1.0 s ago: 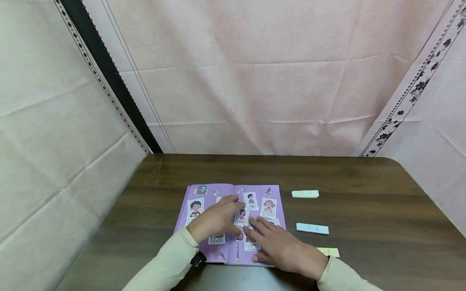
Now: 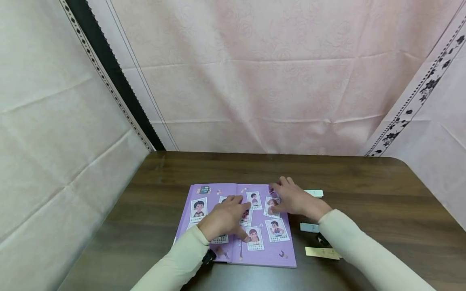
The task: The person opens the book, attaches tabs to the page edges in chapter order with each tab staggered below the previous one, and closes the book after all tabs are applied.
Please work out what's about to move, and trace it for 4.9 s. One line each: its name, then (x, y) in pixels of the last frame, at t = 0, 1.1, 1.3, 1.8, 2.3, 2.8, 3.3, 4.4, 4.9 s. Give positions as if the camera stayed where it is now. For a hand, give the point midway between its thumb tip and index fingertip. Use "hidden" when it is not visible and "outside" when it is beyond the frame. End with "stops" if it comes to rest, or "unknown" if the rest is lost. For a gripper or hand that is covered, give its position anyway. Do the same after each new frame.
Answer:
left hand: (248, 222) (248, 221) (248, 221) (256, 219) (258, 197) (236, 205) (202, 204) (221, 215) (248, 222)
right hand: (268, 199) (270, 183) (274, 189) (275, 204) (260, 214) (254, 233) (258, 240) stops

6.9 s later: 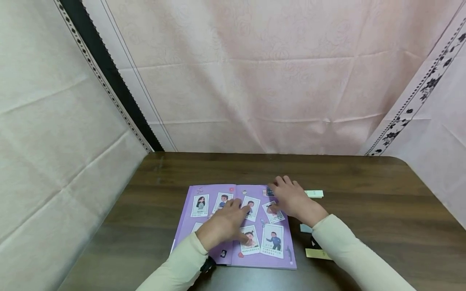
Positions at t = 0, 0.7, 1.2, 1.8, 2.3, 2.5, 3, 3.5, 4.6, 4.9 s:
left hand: (249, 225) (249, 224) (252, 228) (255, 204) (216, 196) (203, 196) (191, 211) (202, 207) (249, 228) (249, 228)
right hand: (267, 198) (271, 190) (270, 204) (259, 202) (257, 233) stops

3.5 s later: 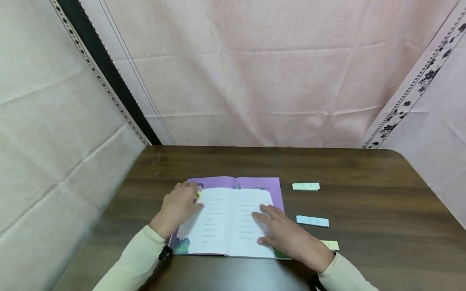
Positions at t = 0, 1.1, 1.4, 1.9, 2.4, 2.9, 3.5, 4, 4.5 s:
left hand: (200, 201) (245, 221) stops

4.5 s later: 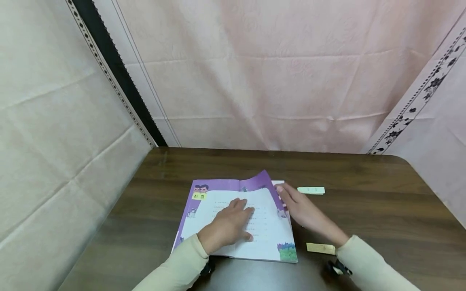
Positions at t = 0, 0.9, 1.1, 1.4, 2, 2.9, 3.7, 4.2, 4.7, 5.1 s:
left hand: (252, 225) (247, 211) (232, 202) (207, 200) (191, 215) (247, 217) (249, 219) stops
right hand: (272, 188) (261, 217) (265, 231) (265, 233) (265, 234) (265, 234) (277, 203) (272, 189) stops

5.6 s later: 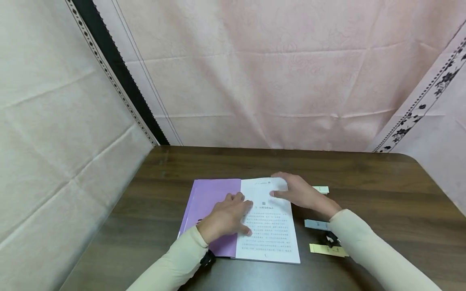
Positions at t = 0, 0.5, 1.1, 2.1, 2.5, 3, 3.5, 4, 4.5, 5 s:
left hand: (250, 221) (259, 202) (240, 199) (198, 215) (192, 222) (241, 219) (246, 220) stops
right hand: (269, 185) (267, 202) (244, 232) (257, 242) (256, 243) (256, 243) (257, 242) (267, 213) (273, 191) (272, 192)

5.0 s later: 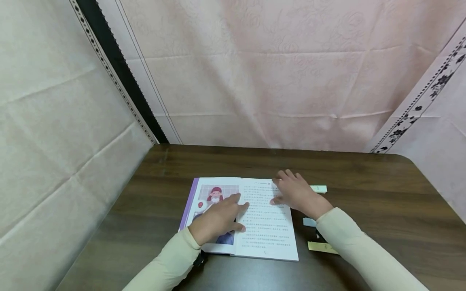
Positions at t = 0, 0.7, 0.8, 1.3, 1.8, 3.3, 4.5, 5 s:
right hand: (270, 191) (282, 200) (283, 203) (270, 204) (270, 206) (263, 236) (265, 229) (271, 188)

